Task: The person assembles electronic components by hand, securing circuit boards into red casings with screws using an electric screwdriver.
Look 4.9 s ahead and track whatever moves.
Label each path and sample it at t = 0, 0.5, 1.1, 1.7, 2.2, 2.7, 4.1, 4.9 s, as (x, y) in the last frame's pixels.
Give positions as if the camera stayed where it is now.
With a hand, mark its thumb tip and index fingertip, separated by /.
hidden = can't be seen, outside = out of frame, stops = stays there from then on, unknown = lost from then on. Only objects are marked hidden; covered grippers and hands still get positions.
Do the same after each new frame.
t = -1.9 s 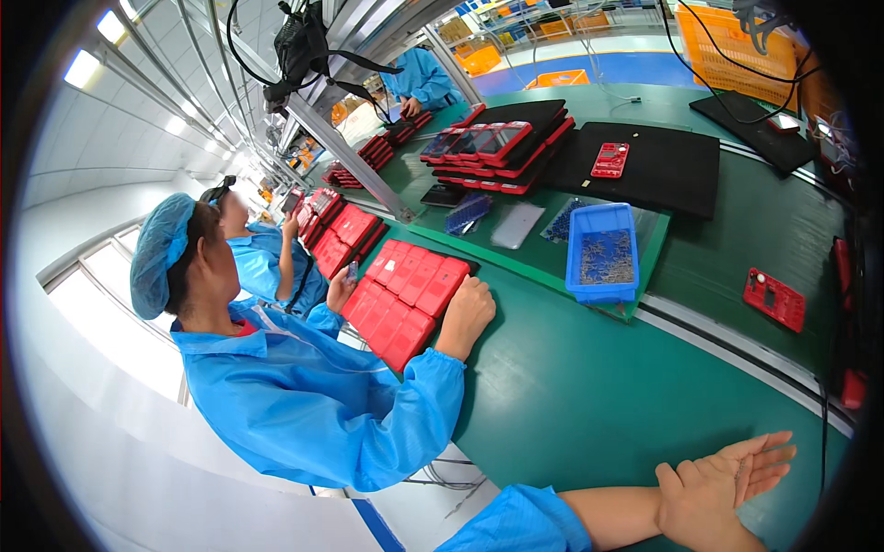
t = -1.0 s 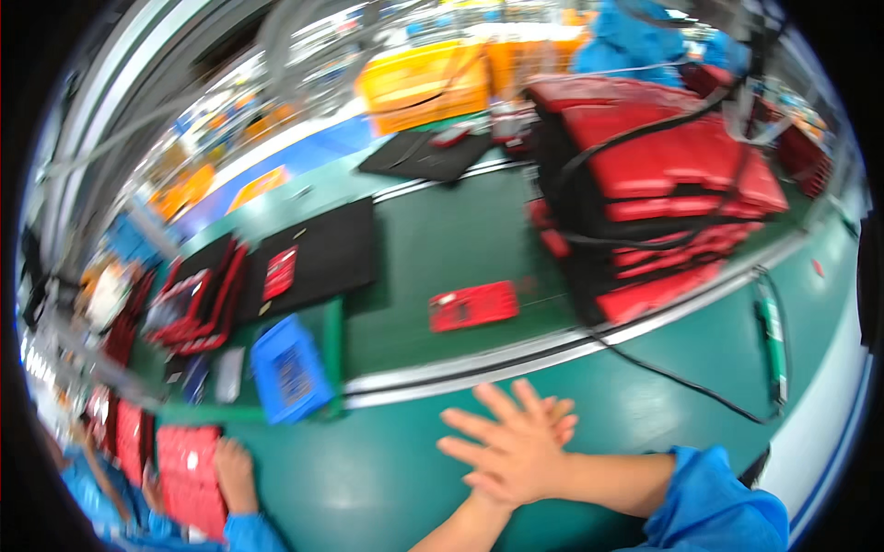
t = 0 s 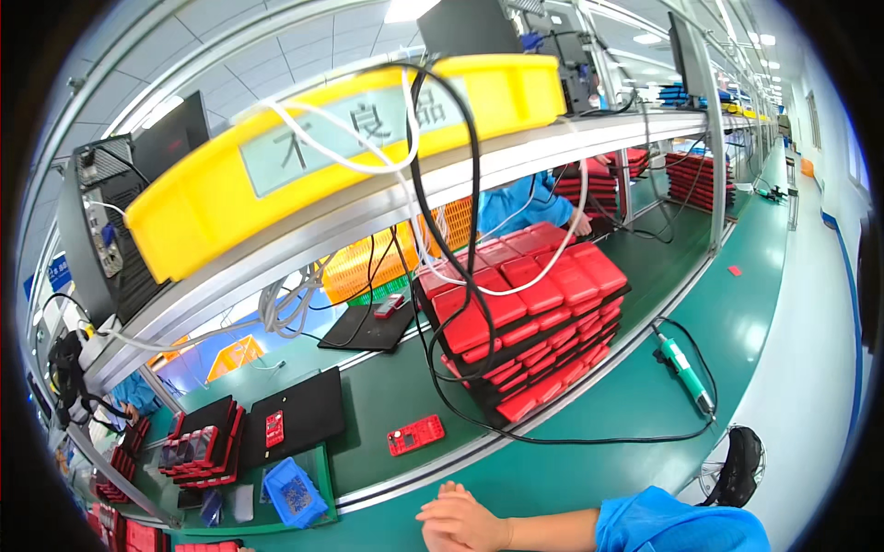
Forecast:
black tray of red casings: (519, 277) (519, 277) (519, 277) (519, 277) (519, 277) (510, 273) (570, 297) (605, 518)
left hand: (419, 490)/(434, 476) (399, 533)/(395, 523) outside/(400, 545) outside (445, 512)/(452, 497) (429, 355)/(443, 356) (440, 361)/(452, 359) outside
right hand: (439, 546)/(424, 528) (542, 543)/(534, 540) unknown

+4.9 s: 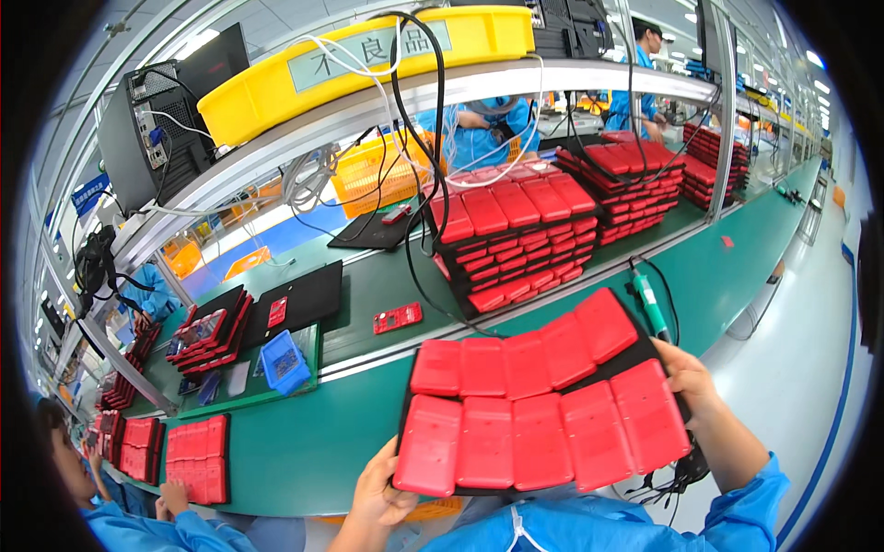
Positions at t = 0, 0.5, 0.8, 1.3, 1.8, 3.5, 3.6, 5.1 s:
black tray of red casings: (532, 397) (454, 422) (452, 419) (449, 423) (452, 424) (465, 420) stops
left hand: (398, 458)/(415, 431) (369, 494)/(375, 473) (343, 490)/(352, 481) (359, 453)/(365, 440) (355, 455)/(360, 443) (370, 419)/(380, 411) (402, 401)/(409, 388) (425, 384)/(439, 390)
right hand: (670, 389)/(635, 339) (562, 412)/(546, 380) (552, 473)/(546, 416) (521, 478)/(503, 438) (513, 419)/(510, 374) unknown

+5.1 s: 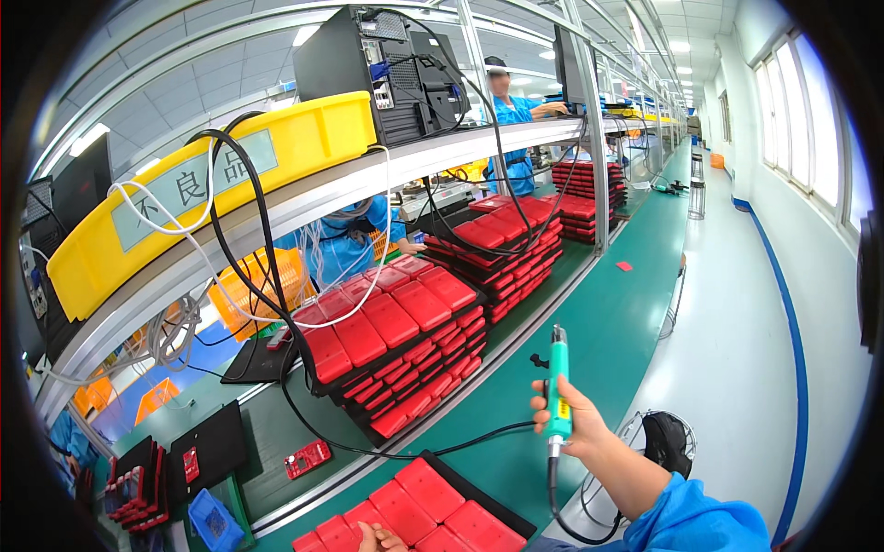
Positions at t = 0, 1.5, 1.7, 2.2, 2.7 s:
green electric screwdriver: (558, 386) (563, 388) (562, 381) (579, 344) (584, 345)
left hand: (358, 524)/(375, 528) (379, 530)/(387, 520) stops
right hand: (563, 380)/(543, 387) (604, 380)/(601, 388) (592, 368)/(589, 378) (621, 344)/(599, 356) (628, 343)/(617, 356)

